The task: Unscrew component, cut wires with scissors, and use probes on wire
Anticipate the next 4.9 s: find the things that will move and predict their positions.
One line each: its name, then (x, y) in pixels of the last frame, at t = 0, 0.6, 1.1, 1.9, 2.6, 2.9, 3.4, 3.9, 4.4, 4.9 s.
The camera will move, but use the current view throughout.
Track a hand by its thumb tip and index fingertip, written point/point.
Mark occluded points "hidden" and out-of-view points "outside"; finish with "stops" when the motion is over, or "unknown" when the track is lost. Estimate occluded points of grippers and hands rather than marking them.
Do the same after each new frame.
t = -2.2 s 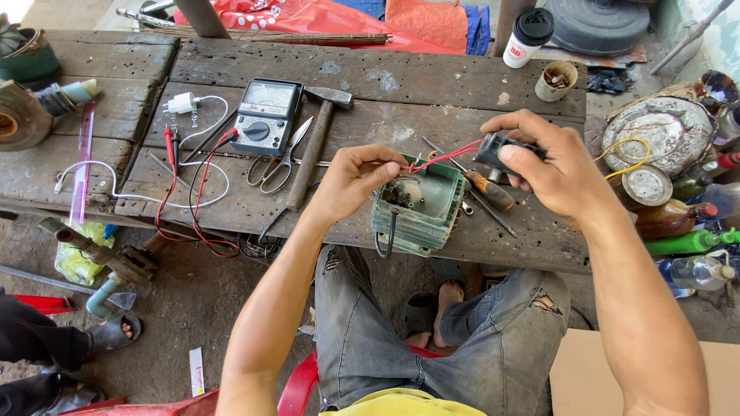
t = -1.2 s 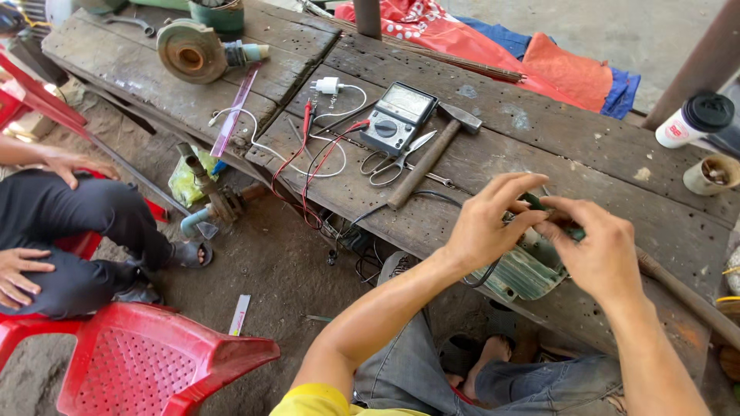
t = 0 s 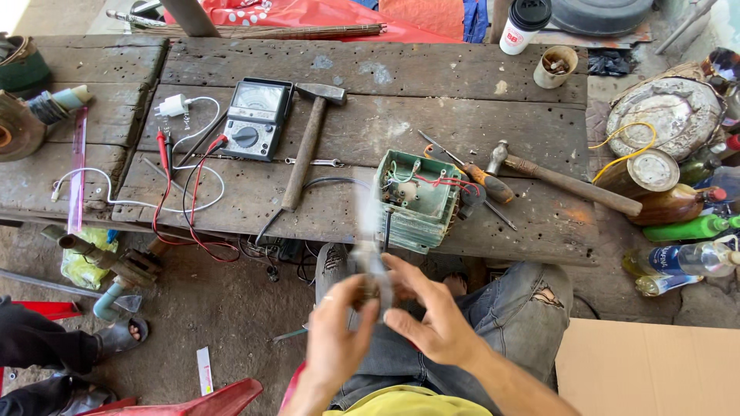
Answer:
large metal scissors: (370, 263) (504, 280) (503, 299) (467, 271) (433, 283) (433, 282) (440, 280) (435, 275) (445, 264) (463, 215)
thin motor lead wires: (402, 181) (402, 181) (401, 190) (399, 204) (391, 207) (392, 207) (393, 202) (394, 197) (407, 188) (420, 180)
left hand: (372, 302)/(366, 279) (485, 334)/(471, 320) (447, 183)/(431, 171) (400, 219)/(398, 217) (397, 228)/(398, 230) (397, 230)/(395, 230) (413, 211)/(412, 209) (401, 227)/(404, 215) (410, 200)/(407, 204) (428, 163)/(431, 165)
right hand: (387, 316)/(384, 258) (492, 333)/(490, 276) (495, 319)/(485, 290) (449, 299)/(469, 260) (438, 307)/(415, 280) (431, 302)/(415, 282) (424, 297)/(431, 268) (419, 296)/(430, 264) (428, 283)/(438, 259) (448, 239)/(469, 211)

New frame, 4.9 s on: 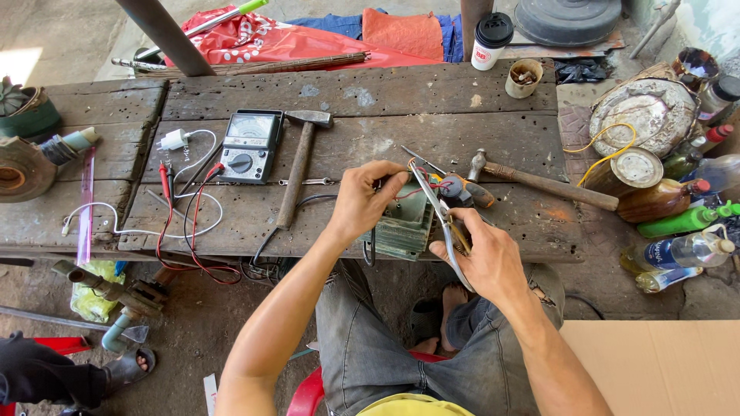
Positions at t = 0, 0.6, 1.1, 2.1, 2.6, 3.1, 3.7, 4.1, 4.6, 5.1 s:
large metal scissors: (444, 220) (435, 212) (477, 203) (393, 244) (394, 234) (401, 241) (474, 288) (464, 139) (468, 144) (461, 160)
black capacitor with red leads: (451, 188) (451, 188) (451, 188) (451, 188) (451, 188) (446, 216) (445, 132) (451, 168) stops
thin motor lead wires: (399, 188) (409, 193) (390, 195) (378, 200) hidden hidden (376, 199) (373, 190) stops
left hand: (405, 173)/(409, 175) (412, 181)/(414, 180) (392, 190)/(401, 187) (382, 192)/(377, 178) (390, 166)/(395, 152) (432, 188)/(434, 190) (439, 121)/(441, 121) (434, 167)/(430, 136) (379, 159)/(381, 158) (376, 172)/(375, 165)
right hand: (431, 242)/(450, 215) (420, 217)/(433, 217) (457, 223)/(472, 200) (381, 252)/(382, 245) (378, 233)/(380, 237) (382, 233)/(387, 217) (475, 261)/(467, 253) (447, 157)/(463, 133) (456, 152)/(479, 141) (424, 165)/(417, 161)

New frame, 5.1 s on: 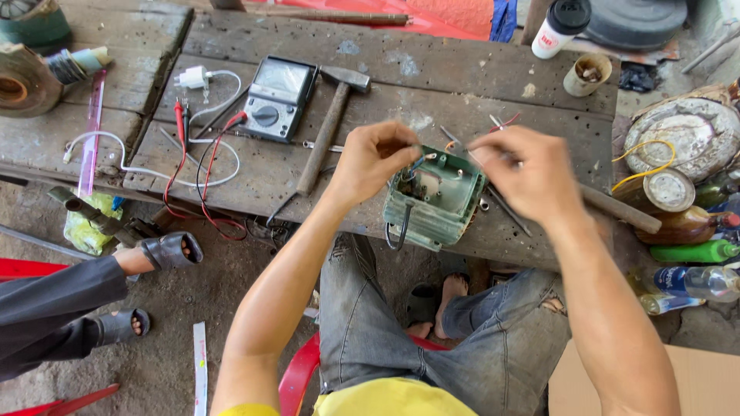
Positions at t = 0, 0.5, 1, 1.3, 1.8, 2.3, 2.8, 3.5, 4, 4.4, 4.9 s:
large metal scissors: (501, 127) (501, 127) (501, 127) (507, 131) (523, 143) (522, 142) (479, 235) (468, 214) (459, 202) stops
thin motor lead wires: (414, 166) (407, 159) (419, 161) (415, 176) (408, 171) (404, 170) (412, 170) (410, 173) (407, 173) (418, 181) (418, 181)
left hand: (421, 152)/(422, 144) (406, 144)/(398, 139) (420, 171)/(416, 157) (410, 177)/(409, 173) (403, 180)/(402, 163) (404, 185)/(406, 156) (412, 176)/(413, 149) (412, 180)/(407, 153) (414, 183)/(401, 145) (378, 361)/(373, 320) (397, 279)/(391, 266)
right hand: (476, 153)/(470, 147) (427, 154)/(419, 149) (421, 156)/(420, 144) (505, 152)/(505, 147) (534, 162)/(540, 148) (533, 167)/(540, 130) (485, 259)/(473, 254) (452, 223)/(467, 211) (443, 212)/(455, 212) (449, 220)/(470, 215) (449, 220)/(464, 219)

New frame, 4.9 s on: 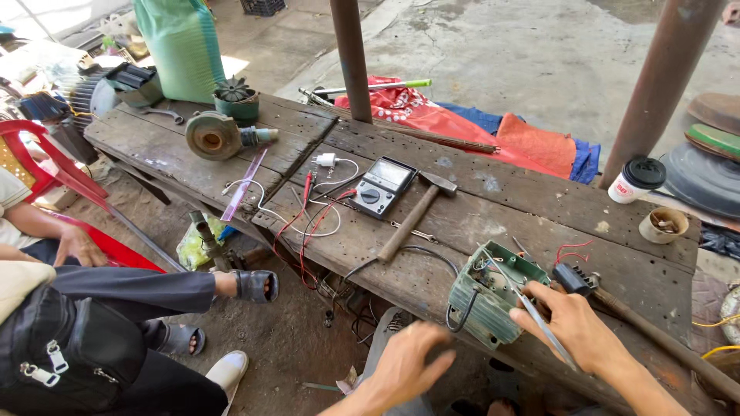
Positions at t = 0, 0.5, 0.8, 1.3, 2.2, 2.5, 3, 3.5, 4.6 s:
large metal scissors: (526, 303) (536, 295) (534, 297) (547, 299) (548, 314) (544, 286) (580, 293) (539, 276) (567, 271)
thin motor lead wires: (488, 275) (499, 270) (489, 268) (499, 276) (499, 279) (489, 270) (477, 266) stops
left hand: (452, 356)/(448, 342) (505, 264)/(501, 259) (486, 268)/(489, 264) (497, 265)/(502, 269) (501, 269)/(503, 273) (484, 254)/(487, 252) (467, 244)/(465, 241) (467, 262)/(464, 260) (455, 271)/(446, 276)
right hand: (512, 312)/(526, 317) (524, 310)/(536, 310) (520, 307)/(528, 310) (523, 304)/(539, 297) (521, 310)/(533, 297) (523, 291)/(535, 279) (550, 303)/(564, 281) (522, 286)/(538, 266) (536, 283)/(555, 260)

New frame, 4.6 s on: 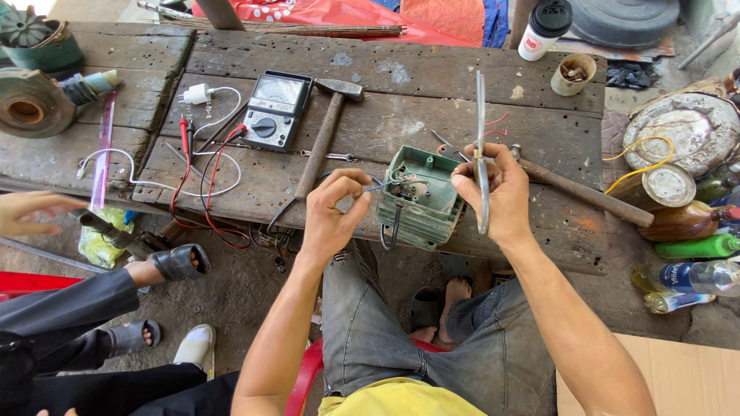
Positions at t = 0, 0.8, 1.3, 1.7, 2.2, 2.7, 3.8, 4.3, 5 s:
large metal scissors: (481, 159) (513, 155) (440, 259) (412, 233) (410, 224) (410, 219) (409, 220) (411, 219) (453, 238)
thin motor lead wires: (391, 184) (380, 185) (403, 171) (394, 174) (396, 190) (397, 190) (398, 192) (400, 194) (399, 170)
left hand: (369, 194)/(359, 203) (364, 183)/(346, 166) (395, 165)/(405, 156) (391, 172)/(395, 161) (389, 199)/(397, 190) (389, 192)/(397, 185) (392, 196)/(399, 190) (393, 197)/(400, 195) (387, 90)/(395, 87)
right hand: (455, 179)/(469, 148) (477, 167)/(492, 148) (451, 280)/(411, 269) (417, 239)/(387, 236) (409, 225)/(396, 218) (403, 224)/(392, 235) (398, 228)/(389, 230) (399, 229)/(390, 227) (451, 260)/(424, 246)

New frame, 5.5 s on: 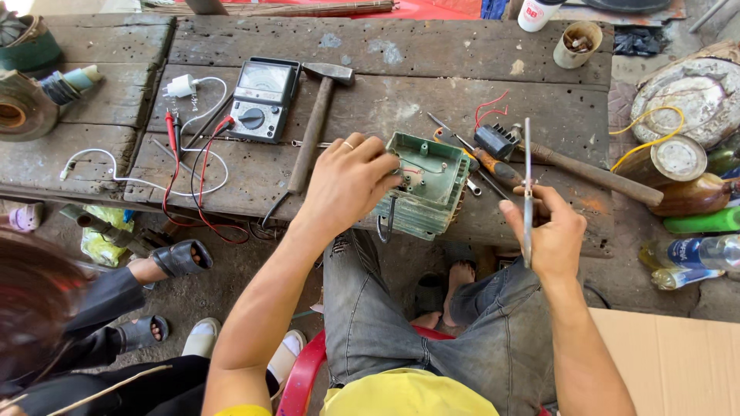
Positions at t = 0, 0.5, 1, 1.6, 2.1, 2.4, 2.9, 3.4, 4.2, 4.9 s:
large metal scissors: (528, 196) (507, 197) (510, 200) (397, 161) (415, 158) (412, 156) (405, 150) (412, 155) (486, 141) (479, 133)
thin motor lead wires: (404, 174) (395, 174) (403, 167) (376, 175) (386, 173) (385, 170) (377, 167) (395, 166) (396, 172) (399, 161)
left hand: (401, 176)/(394, 166) (352, 129)/(362, 121) (405, 171)/(402, 160) (388, 166)/(385, 150) (395, 159)/(394, 149) (393, 156)/(395, 146) (385, 149)/(390, 152) (416, 159)/(395, 159) (345, 132)/(343, 139) (347, 104)/(351, 109)
right hand: (503, 203)/(518, 191) (495, 216)/(519, 199) (494, 216)/(521, 200) (403, 204)/(414, 143) (419, 198)/(436, 145) (414, 190)/(435, 146) (438, 186)/(431, 143) (419, 188)/(433, 152) (460, 153)/(483, 136) (456, 145)/(483, 123)

